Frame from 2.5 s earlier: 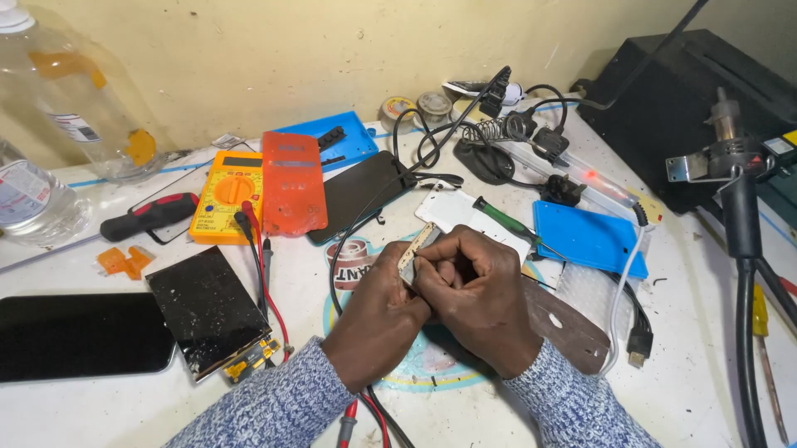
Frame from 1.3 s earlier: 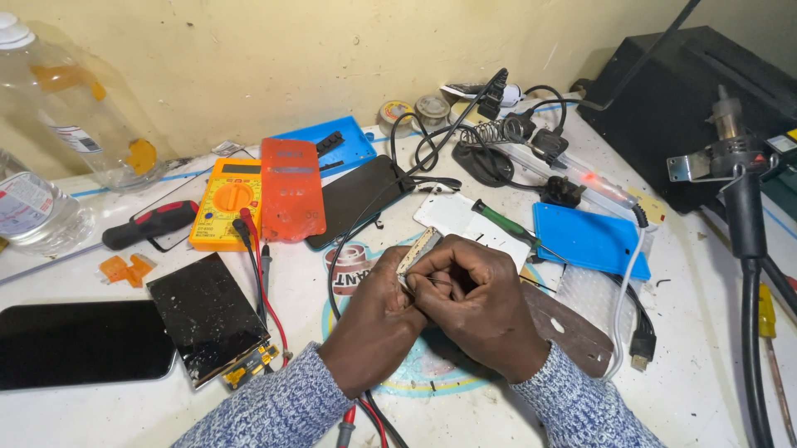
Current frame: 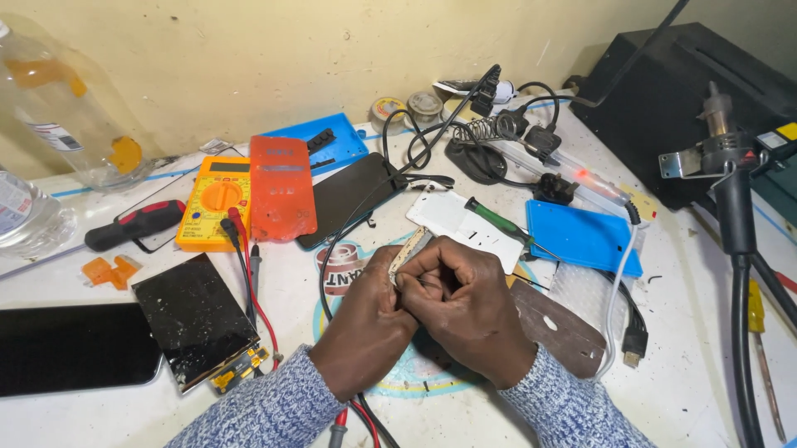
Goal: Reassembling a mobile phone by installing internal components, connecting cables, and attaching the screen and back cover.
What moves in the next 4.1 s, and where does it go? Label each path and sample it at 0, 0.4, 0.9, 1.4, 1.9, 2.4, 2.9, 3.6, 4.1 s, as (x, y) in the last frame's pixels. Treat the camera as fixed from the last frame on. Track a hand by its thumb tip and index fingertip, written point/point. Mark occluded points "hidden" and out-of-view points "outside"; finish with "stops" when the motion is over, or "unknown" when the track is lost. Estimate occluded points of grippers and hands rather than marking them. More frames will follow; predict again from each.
gold phone frame with dark inner plate: (410, 256) (407, 259) (405, 261) (412, 276) (431, 297) (434, 297) (431, 294) (428, 261) (439, 269)
left hand: (414, 315)/(433, 255) (428, 303)/(431, 250) (425, 303)/(436, 261) (424, 303)/(430, 251) (435, 295)/(416, 237) (436, 297)/(419, 237) (438, 294)/(424, 237) (416, 267)/(391, 221) (441, 280)/(451, 254)
right hand: (411, 282)/(406, 286) (418, 269)/(411, 269) (412, 271)/(407, 273) (414, 261)/(416, 261) (423, 249)/(425, 252) (421, 252)/(423, 254) (424, 243)/(430, 250) (461, 229)/(467, 233) (454, 227)/(461, 228)

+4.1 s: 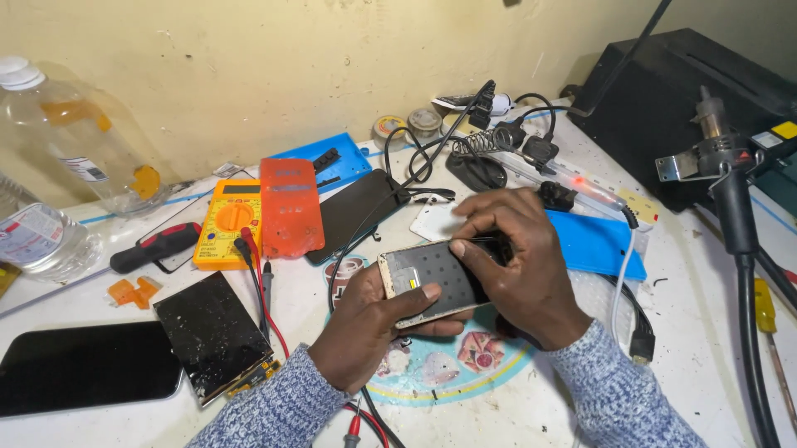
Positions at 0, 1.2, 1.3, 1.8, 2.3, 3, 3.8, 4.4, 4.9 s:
gold phone frame with dark inner plate: (438, 279) (439, 248) (439, 248) (434, 249) (435, 250) (425, 254) (442, 259) (442, 260) (427, 316)
left hand: (441, 289)/(450, 264) (409, 317)/(444, 251) (408, 313)/(440, 259) (411, 311)/(430, 229) (424, 305)/(428, 229) (434, 291)/(430, 229) (442, 288)/(433, 229) (441, 288)/(434, 232) (429, 284)/(426, 261)
right hand: (450, 238)/(458, 239) (396, 269)/(402, 274) (400, 268)/(404, 272) (401, 266)/(403, 270) (412, 260)/(416, 266) (434, 248)/(436, 256) (476, 220)/(478, 227) (481, 214)/(484, 224) (444, 239)/(444, 238)

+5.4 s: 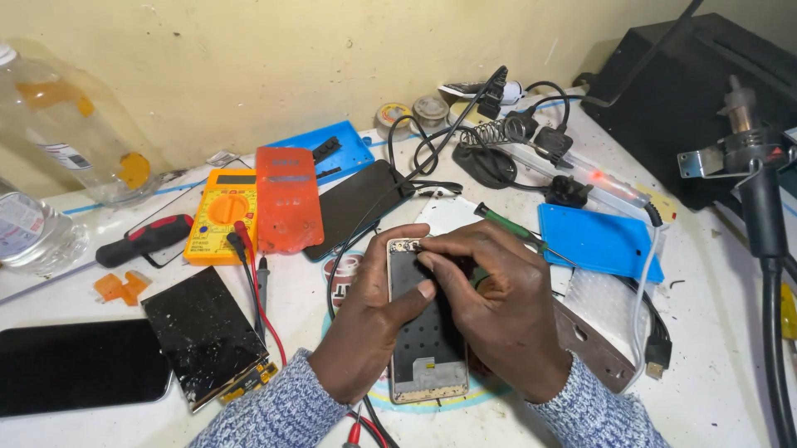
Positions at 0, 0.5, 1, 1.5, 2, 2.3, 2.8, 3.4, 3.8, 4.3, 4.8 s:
gold phone frame with dark inner plate: (426, 326) (430, 353) (431, 354) (423, 326) (388, 301) (385, 295) (381, 291) stops
left hand: (434, 286)/(427, 234) (421, 311)/(439, 270) (422, 309)/(440, 256) (396, 272)/(373, 278) (343, 224)/(408, 253) (332, 224)/(409, 248) (331, 227)/(409, 254) (340, 227)/(410, 255) (338, 223)/(409, 250) (340, 226)/(416, 254) (338, 225)/(414, 254)
right hand: (427, 254)/(423, 243) (422, 277)/(418, 279) (421, 278)/(419, 282) (415, 274)/(413, 272) (377, 308)/(374, 308) (372, 310)/(374, 317) (373, 322)/(373, 326) (379, 312)/(377, 310) (367, 323)/(363, 316) (367, 323)/(365, 322) (378, 315)/(370, 314)

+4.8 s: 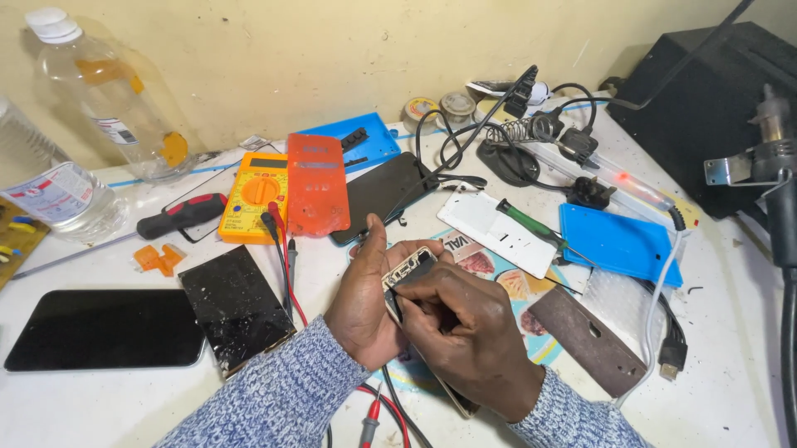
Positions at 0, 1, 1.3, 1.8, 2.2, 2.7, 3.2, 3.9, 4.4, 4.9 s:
gold phone frame with dark inner plate: (408, 279) (406, 287) (406, 282) (406, 283) (405, 285) (406, 280) (425, 328) (447, 367) (439, 330) (430, 320)
small metal scraping blade: hidden hidden hidden hidden hidden hidden (410, 281) hidden hidden (498, 205)
left hand: (368, 215)/(439, 247) (371, 217)/(435, 246) (368, 221)/(434, 248) (369, 219)/(436, 248) (367, 219)/(434, 248) (361, 213)/(436, 247) (355, 206)/(440, 240) (353, 207)/(423, 259) (351, 213)/(430, 240) (343, 206)/(423, 234)
right hand: (407, 301)/(400, 299) (415, 290)/(404, 282) (407, 298)/(399, 296) (408, 304)/(401, 299) (413, 299)/(406, 296) (401, 302)/(399, 302) (417, 296)/(399, 263) (390, 302)/(390, 299) (419, 245)/(421, 247) (486, 211)/(495, 267)

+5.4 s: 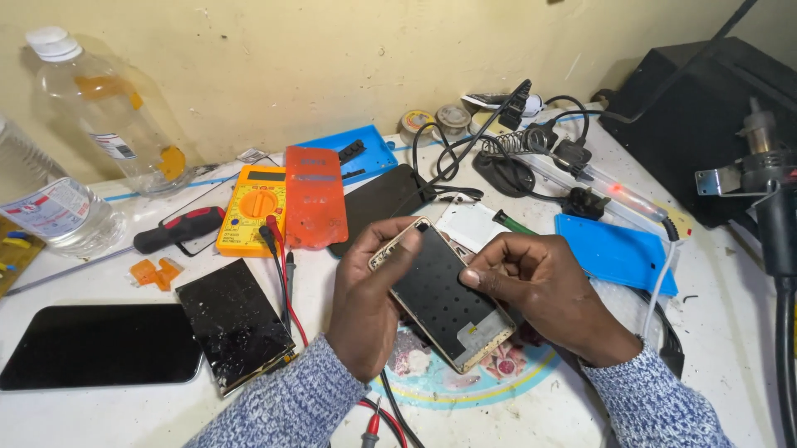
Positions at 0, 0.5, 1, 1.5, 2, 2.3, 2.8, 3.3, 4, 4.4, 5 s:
gold phone frame with dark inner plate: (442, 296) (442, 307) (434, 296) (507, 281) (483, 250) (484, 235) (476, 239) (476, 238) (475, 243) (479, 263) (474, 268)
small metal scraping blade: hidden hidden hidden hidden (564, 192) (468, 258) (445, 285) (448, 283) (456, 268) (479, 237) (476, 237)
left hand: (413, 234)/(417, 227) (422, 242)/(421, 244) (388, 227)/(394, 239) (473, 282)/(478, 247) (459, 277)/(472, 253) (464, 288)/(468, 257) (455, 299)/(468, 262) (457, 298)/(472, 259) (451, 304)/(467, 265) (460, 296)/(475, 270) (457, 300)/(475, 269)
right hand: (464, 272)/(473, 283) (463, 282)/(468, 290) (464, 274)/(473, 298) (525, 228)/(529, 219) (556, 211)/(586, 194) (474, 262)/(471, 257) (453, 285)/(448, 285) (459, 284)/(455, 285) (465, 271)/(469, 277) (489, 243)/(485, 245) (485, 244)/(481, 244)

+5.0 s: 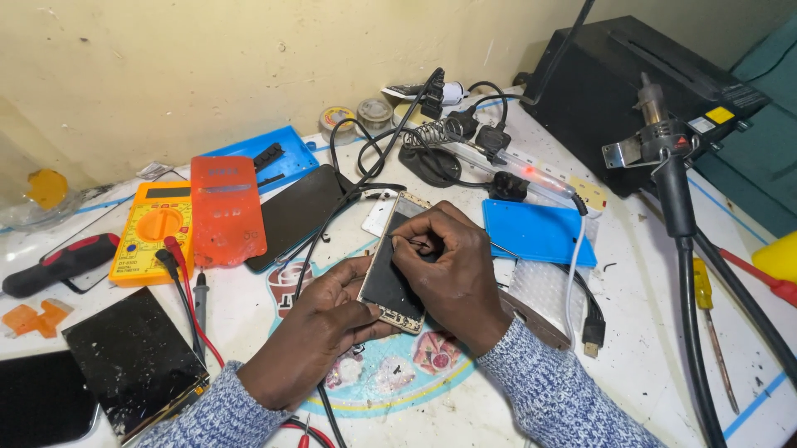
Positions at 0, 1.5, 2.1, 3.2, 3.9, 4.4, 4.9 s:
gold phone frame with dark inner plate: (394, 268) (389, 239) (390, 239) (399, 263) (393, 266) (394, 238) (400, 240)
small metal scraping blade: (391, 236) (363, 287) (365, 280) (409, 205) (393, 239) (369, 279) (380, 265)
left hand: (378, 303)/(396, 269) (377, 304)/(400, 257) (373, 307)/(398, 257) (377, 302)/(404, 258) (379, 307)/(406, 251) (374, 310)/(401, 253) (379, 313)/(408, 250)
right hand: (400, 242)/(396, 243) (374, 288)/(374, 292) (375, 282)/(375, 287) (418, 207)/(412, 207) (399, 244)/(397, 243) (378, 285)/(380, 288) (387, 266)/(392, 273)

